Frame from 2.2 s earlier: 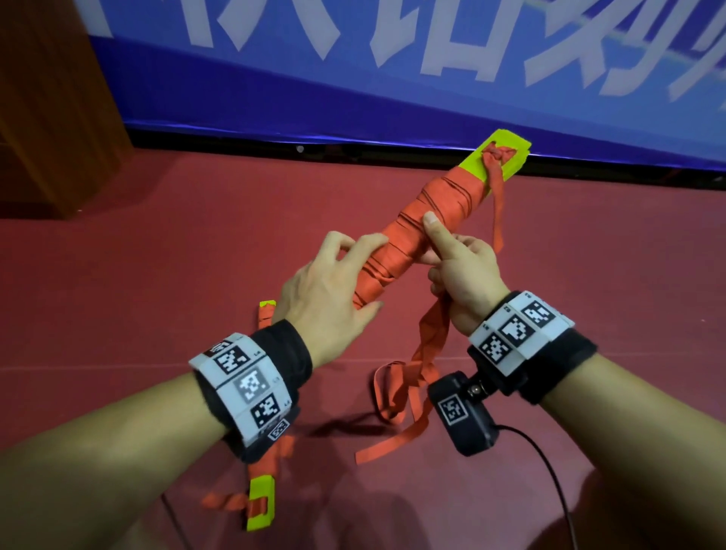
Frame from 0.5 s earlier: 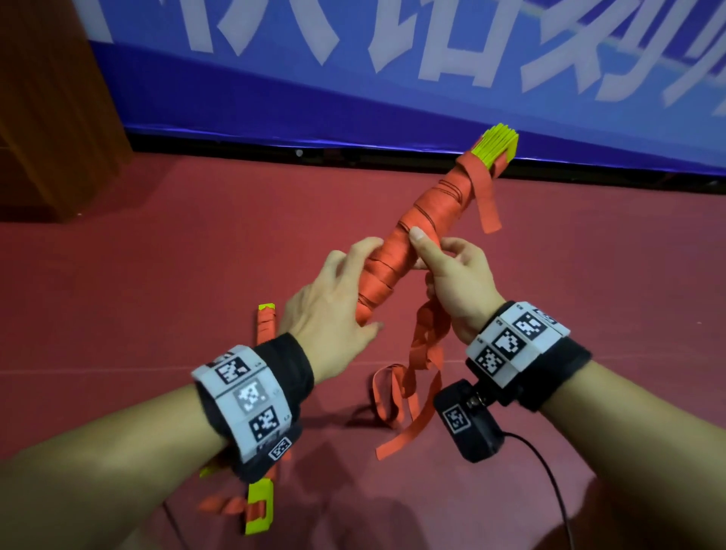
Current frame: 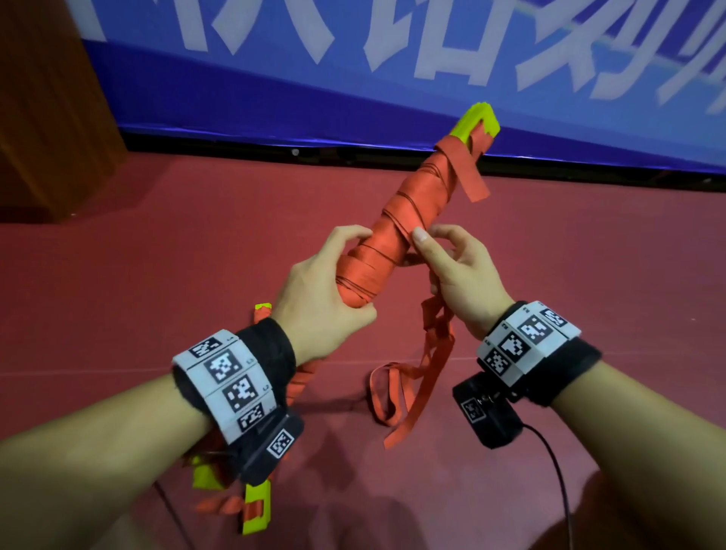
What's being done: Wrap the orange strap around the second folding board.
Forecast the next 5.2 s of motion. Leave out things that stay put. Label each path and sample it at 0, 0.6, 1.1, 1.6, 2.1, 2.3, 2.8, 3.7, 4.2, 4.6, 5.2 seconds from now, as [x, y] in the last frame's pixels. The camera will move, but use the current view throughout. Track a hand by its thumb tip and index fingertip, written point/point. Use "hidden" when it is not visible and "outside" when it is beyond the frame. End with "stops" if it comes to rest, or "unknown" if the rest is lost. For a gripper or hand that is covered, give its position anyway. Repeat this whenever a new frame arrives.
yellow-green folding board wrapped in orange strap: [355, 285] [354, 283] [357, 289] [345, 276] [346, 271] [347, 270] [334, 269] [349, 284] [345, 282] [345, 280] [355, 280]
long orange strap: [437, 327] [428, 321] [415, 324] [420, 314] [418, 311] [418, 325] [417, 313] [403, 315] [423, 317] [430, 322] [397, 314]
left hand: [373, 308]/[371, 235] [370, 310]/[367, 237] [375, 317]/[369, 233] [360, 297]/[359, 227] [364, 295]/[364, 220] [366, 296]/[365, 221] [351, 288]/[355, 221] [363, 305]/[370, 239] [361, 303]/[372, 238] [359, 303]/[370, 236] [356, 296]/[378, 240]
right hand: [420, 228]/[423, 232] [410, 232]/[405, 239] [404, 229]/[414, 252] [397, 249]/[399, 239] [413, 286]/[386, 278] [403, 283]/[386, 277] [410, 273]/[393, 280] [408, 280]/[392, 276] [409, 250]/[403, 271] [401, 236]/[400, 268] [398, 235]/[395, 252]

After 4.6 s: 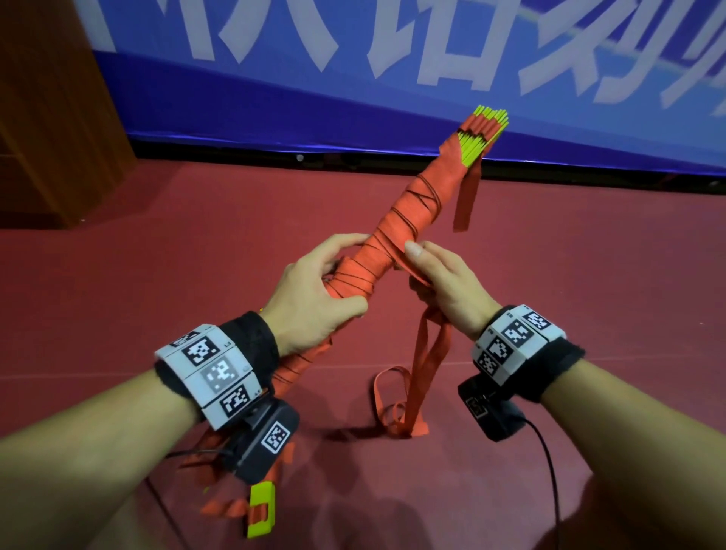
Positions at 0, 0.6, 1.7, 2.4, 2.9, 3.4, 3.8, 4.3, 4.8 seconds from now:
yellow-green folding board wrapped in orange strap: [349, 285] [358, 284] [342, 280] [335, 276] [345, 279] [341, 277] [351, 285] [360, 287] [363, 291]
long orange strap: [433, 325] [400, 318] [423, 326] [399, 318] [414, 322] [424, 322] [411, 317] [421, 330] [423, 331]
left hand: [363, 307]/[374, 241] [360, 300]/[381, 245] [358, 299]/[356, 228] [353, 294]/[352, 225] [357, 299]/[362, 231] [353, 293]/[356, 225] [355, 298]/[366, 233] [395, 324]/[382, 257] [375, 317]/[374, 236]
right hand: [404, 241]/[403, 272] [401, 240]/[398, 256] [405, 280]/[390, 274] [400, 273]/[391, 277] [413, 275]/[389, 282] [409, 229]/[399, 275] [403, 242]/[407, 262] [394, 247]/[400, 276] [395, 235]/[404, 266]

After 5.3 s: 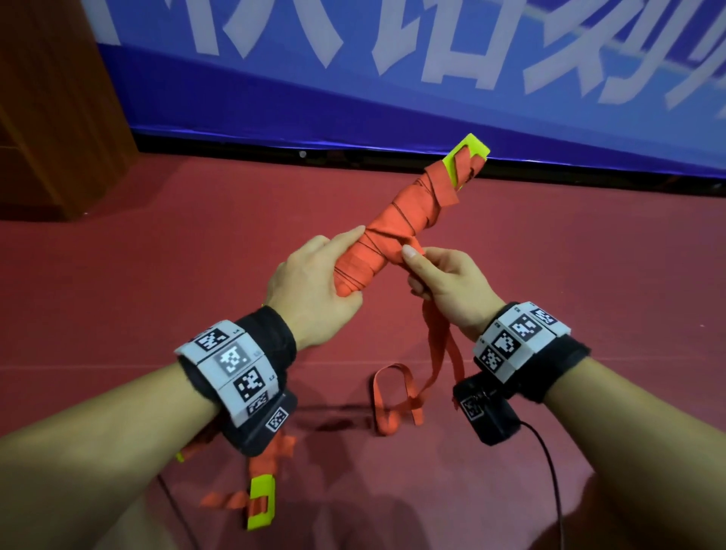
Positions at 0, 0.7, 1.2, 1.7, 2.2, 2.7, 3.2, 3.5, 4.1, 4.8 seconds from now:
yellow-green folding board wrapped in orange strap: [351, 278] [354, 278] [363, 283] [365, 289] [365, 294] [354, 286] [361, 284] [360, 289] [362, 286] [354, 282]
left hand: [357, 291]/[358, 226] [375, 293]/[371, 229] [372, 290]/[378, 239] [394, 325]/[373, 239] [371, 313]/[383, 247] [368, 309]/[370, 241] [374, 309]/[373, 242] [371, 311]/[373, 248] [367, 307]/[368, 251] [375, 297]/[366, 252]
right hand: [406, 247]/[408, 281] [417, 239]/[423, 270] [418, 227]/[401, 250] [403, 226]/[404, 249] [408, 229]/[423, 254] [410, 243]/[420, 243] [414, 238]/[418, 237] [412, 240]/[393, 251] [416, 231]/[413, 258] [419, 235]/[424, 245]

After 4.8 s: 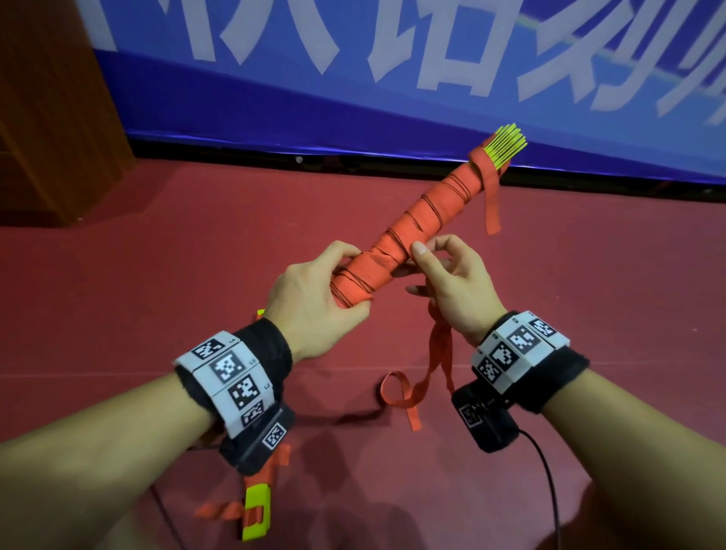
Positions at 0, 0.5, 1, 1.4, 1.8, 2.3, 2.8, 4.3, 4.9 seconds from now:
yellow-green folding board wrapped in orange strap: [351, 289] [354, 290] [358, 295] [359, 294] [370, 295] [357, 289] [352, 284] [361, 298] [346, 286]
left hand: [371, 304]/[362, 260] [375, 302]/[364, 262] [372, 297]/[373, 274] [378, 293]/[370, 270] [380, 317]/[384, 255] [377, 306]/[375, 244] [377, 306]/[371, 247] [365, 313]/[377, 246] [366, 310]/[362, 240]
right hand: [415, 242]/[420, 252] [412, 241]/[424, 251] [409, 238]/[401, 248] [405, 239]/[408, 249] [415, 234]/[418, 252] [413, 244]/[424, 244] [413, 245]/[426, 238] [411, 243]/[426, 259] [408, 252]/[418, 250]

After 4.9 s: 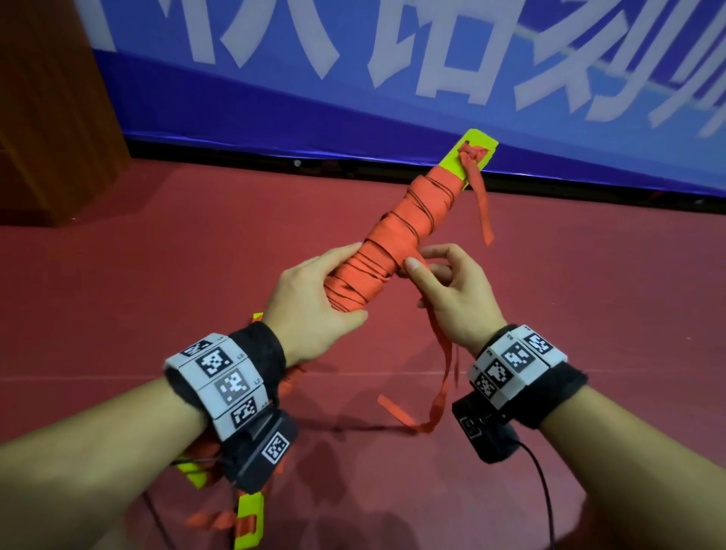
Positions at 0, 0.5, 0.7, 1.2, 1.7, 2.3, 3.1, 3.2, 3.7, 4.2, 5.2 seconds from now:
yellow-green folding board wrapped in orange strap: [346, 291] [351, 298] [355, 301] [355, 305] [352, 295] [345, 292] [354, 294] [355, 296] [355, 305] [340, 295] [349, 304]
long orange strap: [445, 342] [436, 331] [440, 337] [435, 343] [436, 348] [439, 356] [431, 334] [431, 334] [432, 349] [433, 345] [453, 337]
left hand: [366, 316]/[362, 246] [364, 323]/[373, 258] [366, 322]/[376, 260] [375, 329]/[375, 256] [372, 311]/[368, 257] [371, 312]/[360, 259] [371, 303]/[367, 260] [371, 304]/[372, 266] [386, 343]/[363, 265] [351, 313]/[354, 246] [363, 330]/[372, 273]
right hand: [408, 258]/[418, 256] [411, 262]/[407, 270] [408, 253]/[409, 262] [405, 245]/[408, 269] [401, 257]/[416, 249] [404, 255]/[430, 259] [421, 250]/[410, 275] [424, 251]/[404, 265] [409, 248]/[399, 280] [405, 259]/[403, 276] [426, 249]/[420, 265]

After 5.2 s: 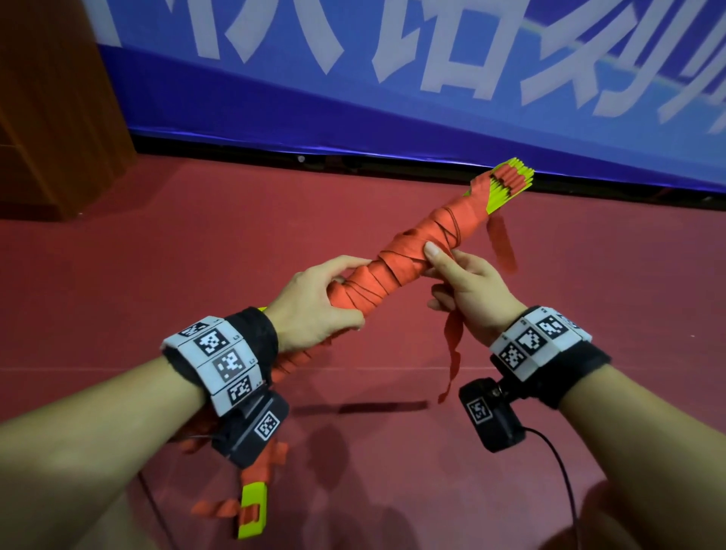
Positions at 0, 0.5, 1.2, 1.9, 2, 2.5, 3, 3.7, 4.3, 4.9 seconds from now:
long orange strap: [454, 331] [450, 324] [458, 321] [453, 334] [447, 329] [438, 333] [444, 336] [441, 321] [438, 333] [433, 335]
left hand: [365, 323]/[374, 267] [375, 330]/[367, 248] [356, 312]/[369, 245] [360, 323]/[373, 271] [359, 322]/[371, 272] [356, 312]/[368, 246] [355, 302]/[367, 246] [369, 320]/[380, 277] [368, 315]/[367, 299] [365, 306]/[367, 259]
right hand: [427, 244]/[421, 260] [430, 225]/[432, 267] [444, 232]/[443, 255] [440, 235]/[428, 260] [440, 232]/[431, 258] [427, 231]/[425, 264] [432, 237]/[429, 261] [433, 232]/[427, 262] [418, 233]/[424, 265] [427, 233]/[417, 262]

